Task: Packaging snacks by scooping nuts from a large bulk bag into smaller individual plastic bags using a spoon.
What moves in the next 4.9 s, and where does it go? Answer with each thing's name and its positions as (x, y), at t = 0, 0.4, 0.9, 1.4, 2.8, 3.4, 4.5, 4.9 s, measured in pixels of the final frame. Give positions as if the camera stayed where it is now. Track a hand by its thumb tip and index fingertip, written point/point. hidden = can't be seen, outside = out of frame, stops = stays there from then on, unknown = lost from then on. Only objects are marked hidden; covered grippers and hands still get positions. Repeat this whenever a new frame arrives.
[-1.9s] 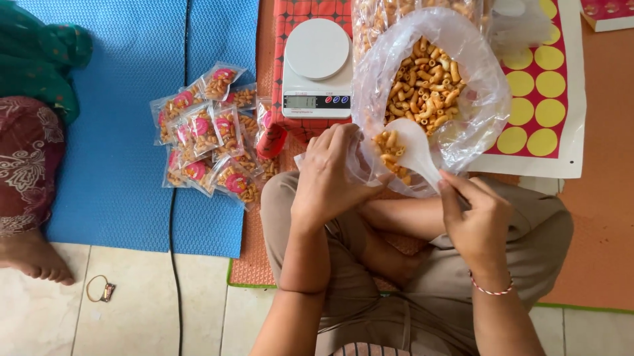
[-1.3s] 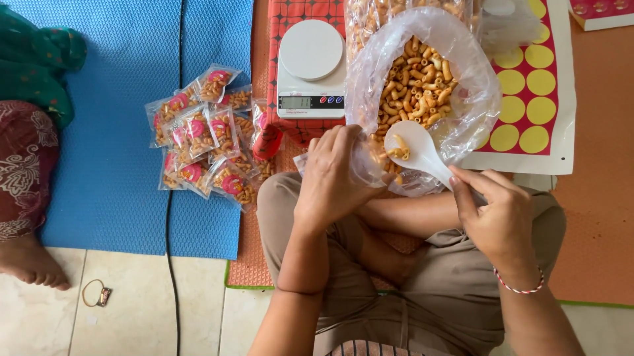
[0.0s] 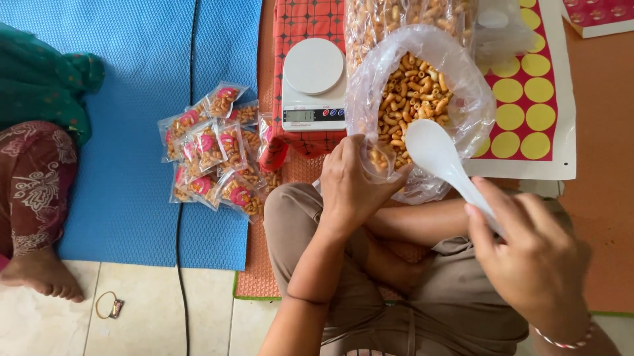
white plastic rice spoon: (445, 163) (412, 158) (419, 159) (450, 154) (419, 169) (414, 168) (444, 168) (446, 166)
small clear plastic pouch: (371, 163) (367, 162) (352, 158) (374, 169) (349, 162) (343, 160) (384, 171) (385, 170)
left hand: (405, 167)/(364, 137) (402, 169)/(360, 143) (384, 163)/(344, 131) (399, 177)/(372, 145) (381, 165)/(344, 139) (372, 166)/(339, 137) (410, 178)/(377, 139) (403, 169)/(379, 140)
right hand: (482, 206)/(481, 177) (426, 188)/(428, 178) (440, 193)/(447, 171) (482, 195)/(490, 174) (442, 203)/(448, 186) (428, 197)/(433, 185) (486, 208)/(485, 189) (488, 211)/(490, 187)

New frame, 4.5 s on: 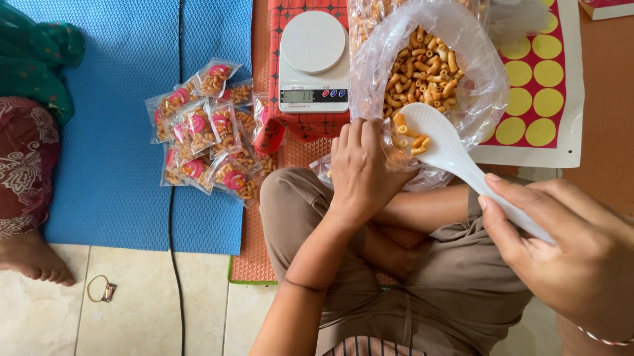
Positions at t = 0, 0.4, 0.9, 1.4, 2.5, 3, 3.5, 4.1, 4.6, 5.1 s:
white plastic rice spoon: (453, 154) (455, 152) (453, 144) (399, 151) (454, 152) (421, 166) (565, 231) (545, 180) (499, 150) (414, 145)
small clear plastic pouch: (386, 155) (388, 154) (360, 161) (328, 142) (390, 156) (360, 190) (394, 200) (407, 213) (380, 207) (341, 154)
left hand: (413, 164)/(380, 121) (407, 154)/(383, 123) (405, 178)/(370, 143) (380, 162)/(337, 112) (417, 170)/(381, 117) (403, 218)/(379, 165) (420, 248)/(418, 178) (371, 247)/(408, 192) (404, 245)/(405, 163) (382, 180)/(347, 110)
right hand: (496, 197)/(497, 177) (497, 200)/(502, 175) (473, 195)/(494, 160) (411, 179)/(415, 166) (480, 209)/(499, 192) (394, 220)/(390, 225) (451, 228)/(458, 209) (459, 231)/(459, 222) (472, 213)/(464, 190) (432, 184)/(428, 164)

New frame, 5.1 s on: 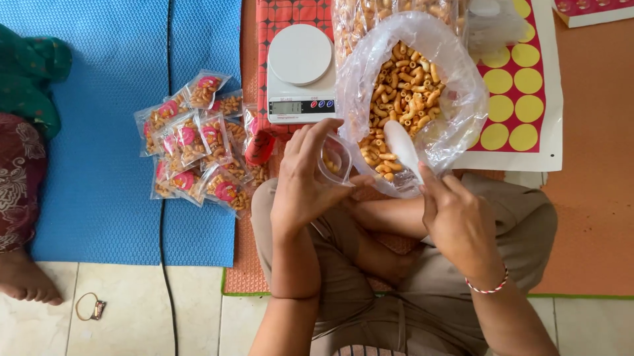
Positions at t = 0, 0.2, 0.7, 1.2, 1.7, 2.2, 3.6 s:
white plastic rice spoon: (405, 152) (399, 156) (411, 158) (442, 150) (418, 155) (395, 154) (442, 133)
small clear plastic pouch: (335, 162) (337, 153) (351, 156) (372, 161) (378, 161) (350, 153) (374, 163)
left hand: (376, 186)/(340, 119) (373, 175)/(333, 106) (375, 182)/(348, 130) (395, 173)/(365, 136) (421, 183)/(372, 129) (385, 162)/(347, 125) (400, 171)/(363, 128)
right hand: (424, 189)/(419, 170) (417, 186)/(413, 168) (439, 190)/(436, 171) (482, 193)/(484, 167) (469, 209)/(463, 188) (418, 177)/(415, 172) (476, 159)/(476, 142)

